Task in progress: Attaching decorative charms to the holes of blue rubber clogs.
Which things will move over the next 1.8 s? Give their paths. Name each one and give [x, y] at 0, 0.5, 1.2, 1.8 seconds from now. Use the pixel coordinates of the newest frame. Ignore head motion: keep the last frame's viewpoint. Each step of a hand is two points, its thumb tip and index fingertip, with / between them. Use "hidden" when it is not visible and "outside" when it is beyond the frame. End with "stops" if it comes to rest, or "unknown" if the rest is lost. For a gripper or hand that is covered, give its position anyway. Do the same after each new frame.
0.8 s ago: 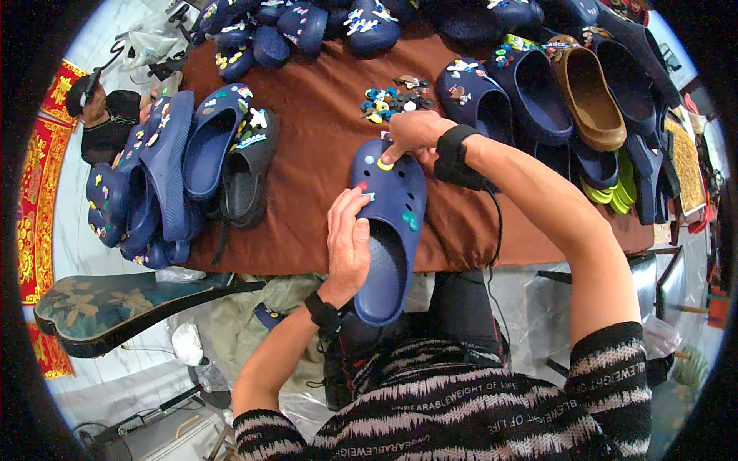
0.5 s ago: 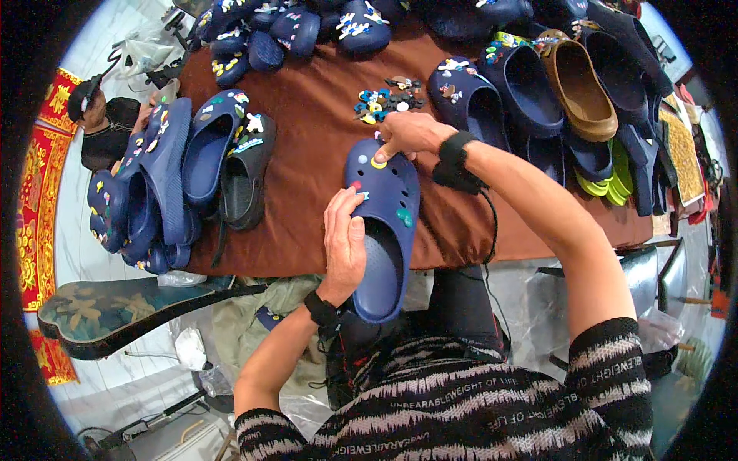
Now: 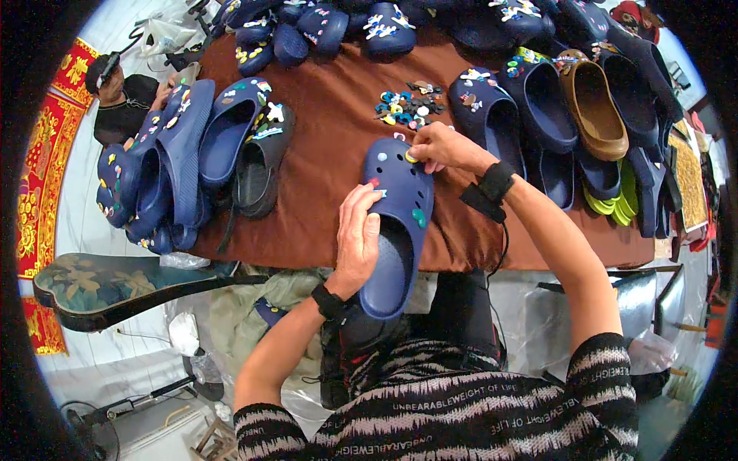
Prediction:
round yellow charm: [412, 156] [396, 160] stops
right hand: [410, 152]/[416, 158] [392, 157]/[397, 156] [395, 161]/[414, 149] [401, 142]/[394, 135]

